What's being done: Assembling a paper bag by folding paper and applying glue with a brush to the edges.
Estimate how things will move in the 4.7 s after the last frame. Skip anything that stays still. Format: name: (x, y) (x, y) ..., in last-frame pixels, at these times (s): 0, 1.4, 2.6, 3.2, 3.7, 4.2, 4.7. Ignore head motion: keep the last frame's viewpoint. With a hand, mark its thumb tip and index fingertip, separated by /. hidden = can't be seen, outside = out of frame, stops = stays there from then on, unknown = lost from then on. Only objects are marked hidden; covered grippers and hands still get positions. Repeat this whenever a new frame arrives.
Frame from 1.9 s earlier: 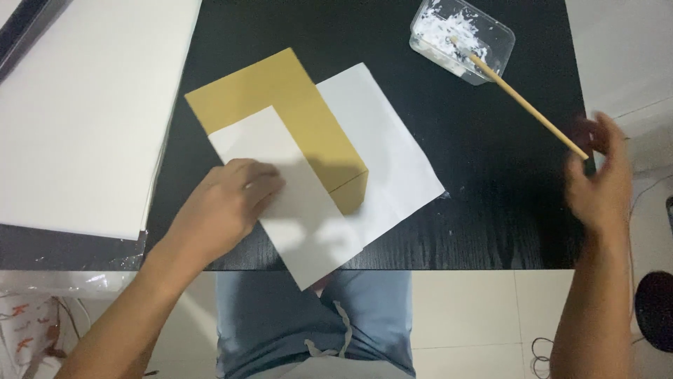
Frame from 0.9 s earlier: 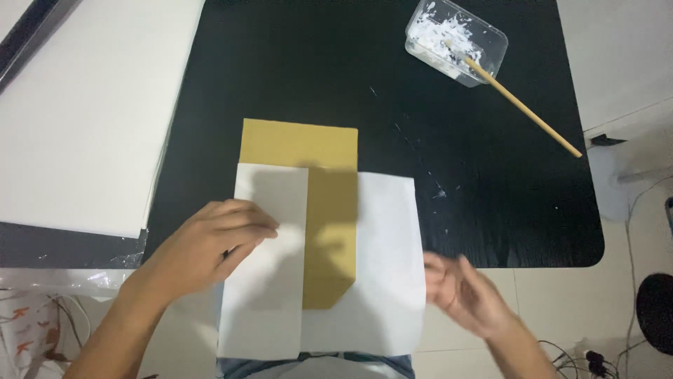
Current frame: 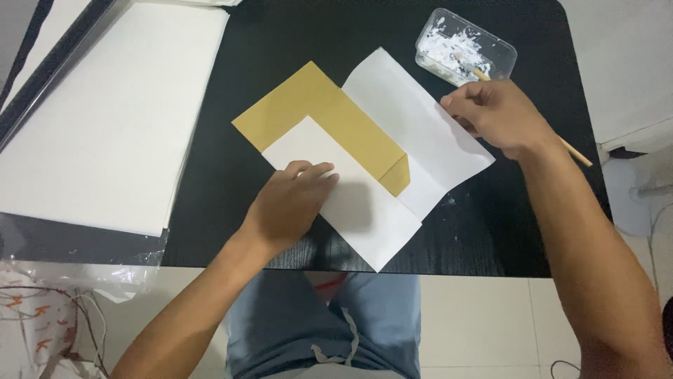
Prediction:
white paper bag sheet: (373, 184) (367, 167) (368, 166) (369, 166) (368, 165) (369, 170) (349, 176)
yellow cardboard template: (321, 114) (292, 98) (295, 98) (296, 98) (296, 97) (301, 98) (327, 86)
left hand: (317, 193)/(324, 191) (348, 185)/(356, 165) (349, 185)/(361, 161) (350, 186)/(363, 163) (348, 186)/(363, 163) (348, 188)/(361, 168) (326, 174)/(329, 145)
right hand: (446, 100)/(444, 107) (378, 173)/(387, 150) (376, 160)/(378, 155) (376, 163)/(377, 160) (376, 164)/(377, 160) (389, 136)/(372, 127) (351, 135)/(336, 126)

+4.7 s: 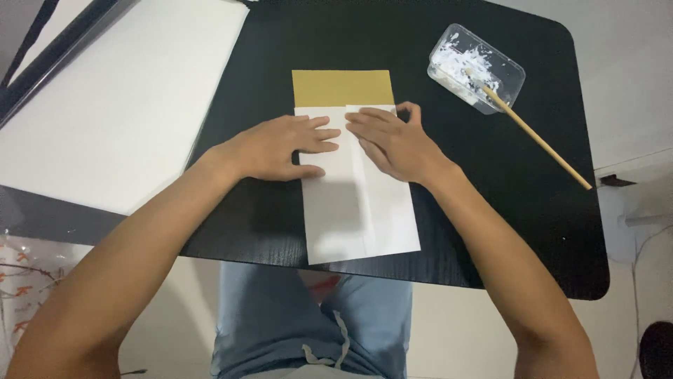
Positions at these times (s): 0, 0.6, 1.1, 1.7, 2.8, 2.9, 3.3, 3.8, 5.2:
white paper bag sheet: (355, 179) (350, 165) (351, 169) (351, 166) (353, 168) (351, 166) stops
yellow cardboard template: (343, 88) (338, 77) stops
left hand: (335, 175)/(339, 146) (340, 197)/(347, 191) (342, 170)/(356, 154) (343, 179)/(351, 148) (300, 266)/(322, 243) (306, 285)/(319, 271) (358, 242)/(362, 218) (366, 229)/(362, 236) (361, 230)/(361, 246)
right hand: (361, 139)/(347, 128) (360, 130)/(348, 100) (374, 124)/(378, 75) (373, 129)/(372, 76) (371, 129)/(366, 79) (369, 127)/(364, 80) (368, 125)/(366, 76) (369, 127)/(365, 78) (365, 127)/(355, 92)

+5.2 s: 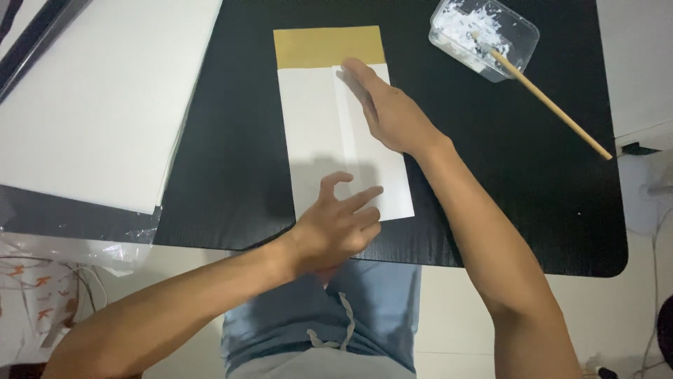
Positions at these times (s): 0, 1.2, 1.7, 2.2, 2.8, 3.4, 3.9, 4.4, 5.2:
white paper bag sheet: (345, 142) (341, 145) (340, 147) (338, 147) (331, 145) (334, 143) (332, 139) (334, 132) (328, 122)
yellow cardboard template: (329, 46) (329, 48) (323, 50) (316, 51) (309, 52) (310, 50) (315, 50) (320, 40) (312, 28)
left hand: (359, 213)/(359, 230) (332, 141)/(345, 132) (330, 143)/(341, 133) (332, 142)/(341, 133) (332, 148)/(340, 134) (321, 185)/(337, 137) (326, 176)/(337, 142) (326, 161)/(330, 153) (304, 145)/(306, 134)
right hand: (360, 102)/(347, 64) (347, 220)/(369, 133) (365, 287)/(366, 225) (360, 266)/(385, 222) (341, 225)/(372, 171) (426, 178)/(405, 135) (360, 163)/(362, 147) (369, 158)/(362, 147) (371, 140)/(377, 120)

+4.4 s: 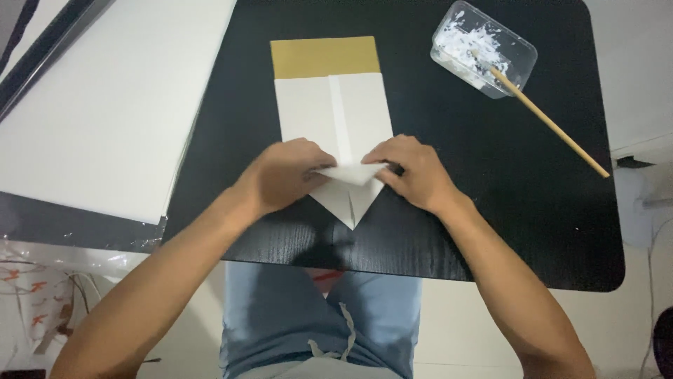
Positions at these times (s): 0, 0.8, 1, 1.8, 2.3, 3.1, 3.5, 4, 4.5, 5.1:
white paper bag sheet: (338, 145) (333, 136) (332, 141) (330, 148) (330, 129) (328, 128) (329, 140) (329, 138) (325, 143) (321, 149)
yellow cardboard template: (326, 57) (319, 47) (321, 51) (316, 59) (315, 41) (311, 42) (316, 51) (314, 47) (314, 51) (309, 57)
left hand: (329, 174)/(333, 166) (308, 158)/(311, 147) (290, 170)/(298, 161) (298, 171)/(297, 168) (298, 152)/(303, 147) (305, 150)/(309, 139) (322, 124)/(326, 110) (327, 127)/(332, 112) (291, 174)/(299, 150) (325, 160)/(336, 148)
right hand: (372, 172)/(366, 161) (375, 154)/(380, 135) (378, 164)/(372, 141) (373, 165)/(374, 144) (371, 150)/(370, 141) (363, 145)/(360, 137) (362, 140)/(357, 122) (360, 138)/(356, 120) (369, 167)/(360, 139) (347, 164)/(333, 123)

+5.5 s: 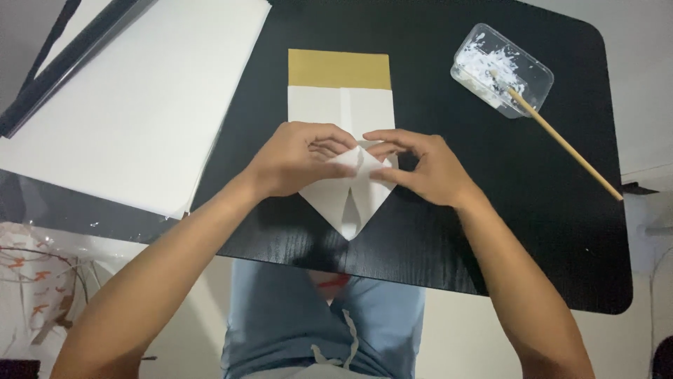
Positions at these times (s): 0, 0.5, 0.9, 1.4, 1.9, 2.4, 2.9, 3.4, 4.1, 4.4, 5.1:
white paper bag sheet: (345, 158) (343, 162) (342, 161) (344, 159) (345, 160) (347, 141) stops
yellow cardboard template: (339, 68) (333, 75) (332, 75) (338, 73) (338, 74) (347, 56) (345, 51) (348, 49) (355, 50) (339, 53) (340, 51)
left hand: (353, 168)/(360, 146) (314, 210)/(326, 199) (318, 206)/(326, 202) (341, 190)/(358, 170) (318, 178)/(331, 160) (315, 153)/(321, 138) (322, 143)/(321, 147) (385, 127)/(375, 138) (360, 93)/(344, 89) (322, 135)/(336, 110) (350, 122)/(353, 100)
right hand: (373, 175)/(364, 134) (388, 206)/(379, 190) (384, 202)/(377, 190) (367, 185)/(355, 163) (382, 178)/(377, 155) (383, 156)/(382, 148) (382, 148)/(381, 139) (382, 149)/(398, 134) (384, 150)/(395, 129) (384, 153)/(391, 119) (370, 141)/(376, 112)

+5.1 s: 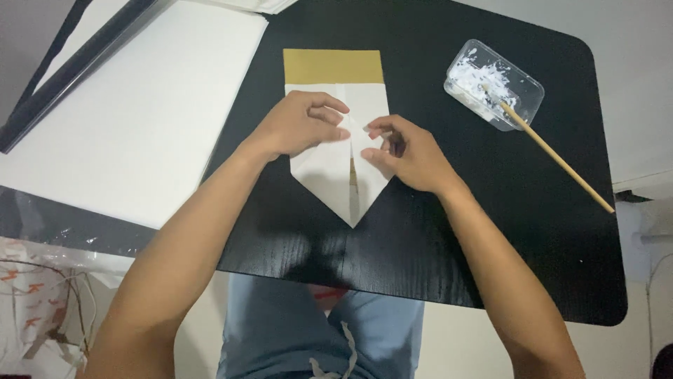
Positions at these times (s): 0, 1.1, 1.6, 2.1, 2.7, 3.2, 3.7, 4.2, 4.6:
yellow cardboard template: (333, 66) (328, 67) (329, 64) (330, 62) (335, 59) (331, 62) (336, 62) (342, 60) (348, 58)
left hand: (344, 136)/(347, 113) (343, 121)/(350, 120) (348, 115)/(353, 119) (338, 139)/(338, 132) (309, 139)/(313, 128) (307, 141)/(318, 140) (330, 127)/(333, 115) (373, 137)/(368, 139) (357, 124)/(347, 125)
right hand: (364, 154)/(370, 125) (358, 122)/(356, 121) (355, 118)/(353, 117) (356, 114)/(352, 113) (374, 147)/(370, 132) (373, 146)/(366, 139) (363, 145)/(360, 130) (373, 159)/(381, 116) (374, 159)/(381, 121)

